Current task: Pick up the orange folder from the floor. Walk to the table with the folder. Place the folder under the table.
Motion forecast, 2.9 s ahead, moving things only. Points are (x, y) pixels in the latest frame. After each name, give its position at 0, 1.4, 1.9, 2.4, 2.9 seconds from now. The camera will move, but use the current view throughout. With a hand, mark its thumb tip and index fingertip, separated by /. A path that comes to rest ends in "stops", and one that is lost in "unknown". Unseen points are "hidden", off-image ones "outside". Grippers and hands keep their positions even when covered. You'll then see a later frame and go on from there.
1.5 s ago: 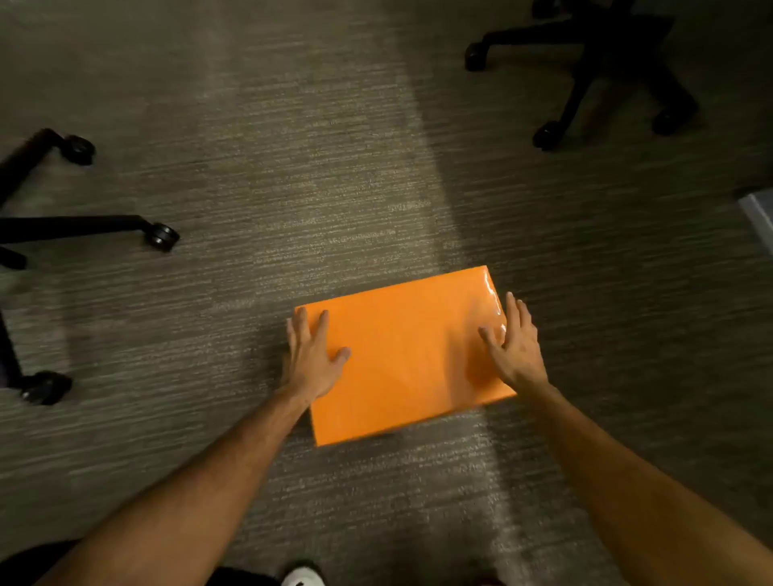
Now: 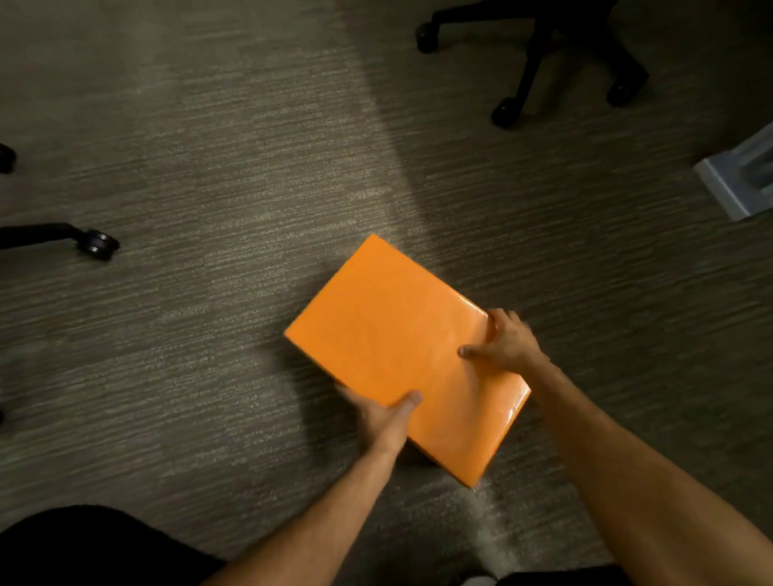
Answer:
orange box-like folder: (408, 355) outside outside (767, 271) (771, 277)
left hand: (420, 394)/(338, 379) outside unknown

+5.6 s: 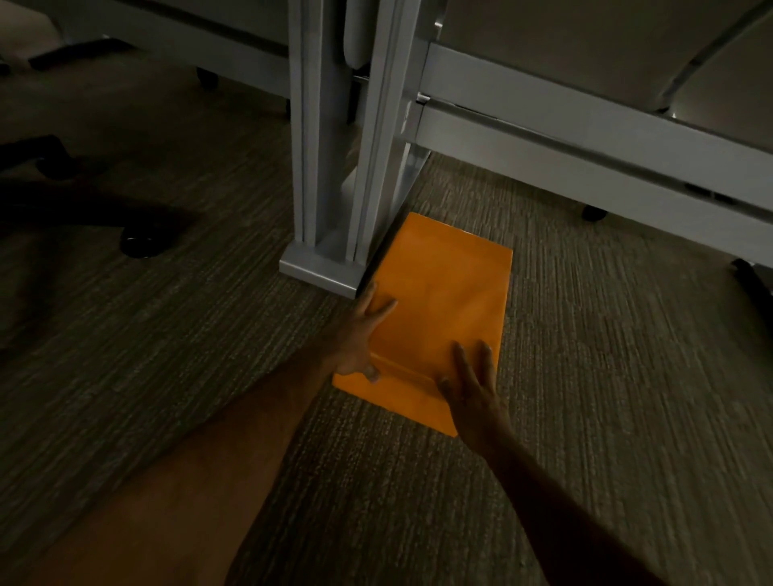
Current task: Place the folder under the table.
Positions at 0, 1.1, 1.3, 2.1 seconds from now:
orange box-like folder: (432, 317) (406, 314) (406, 312) (412, 303)
left hand: (376, 384)/(396, 298) (345, 323)/(337, 296) (349, 320)/(341, 293) (352, 311)/(340, 291)
right hand: (440, 375)/(459, 339) (421, 362)/(453, 329) (425, 358)/(457, 325) (428, 392)/(460, 319)

